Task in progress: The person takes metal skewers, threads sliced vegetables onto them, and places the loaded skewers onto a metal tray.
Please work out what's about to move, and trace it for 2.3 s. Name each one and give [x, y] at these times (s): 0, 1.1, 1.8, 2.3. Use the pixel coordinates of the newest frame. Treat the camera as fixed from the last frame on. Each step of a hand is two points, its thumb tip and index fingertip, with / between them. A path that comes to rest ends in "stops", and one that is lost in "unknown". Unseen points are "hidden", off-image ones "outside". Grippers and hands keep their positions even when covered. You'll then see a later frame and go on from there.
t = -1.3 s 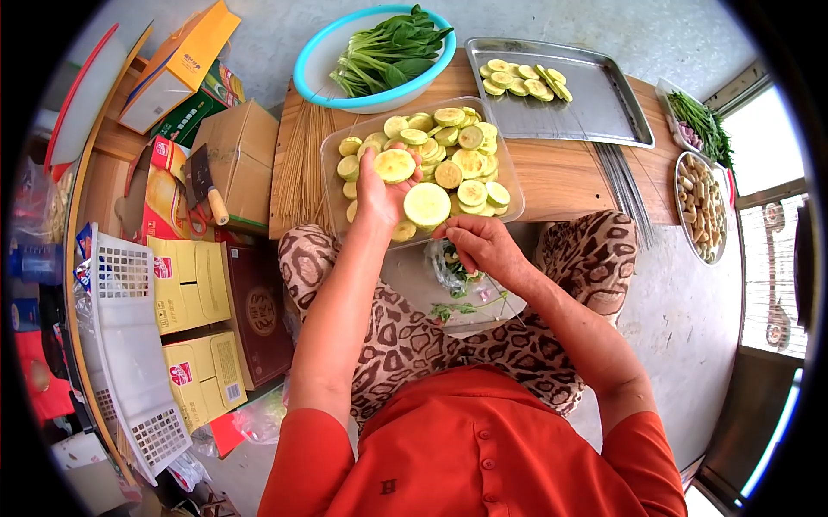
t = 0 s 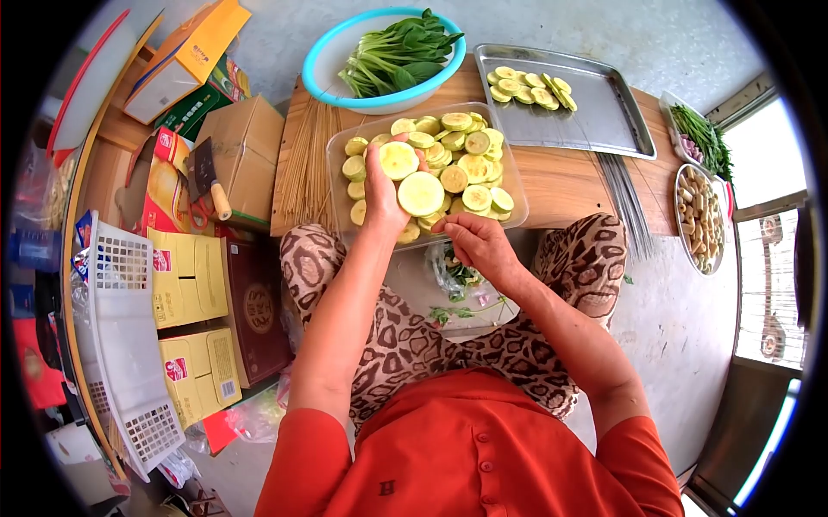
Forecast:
thin metal skewer: [463, 252] [462, 247] [456, 242] [448, 244]
left hand: [371, 145]/[406, 138] [375, 146]/[411, 137] [366, 145]/[405, 132] [343, 144]/[400, 122]

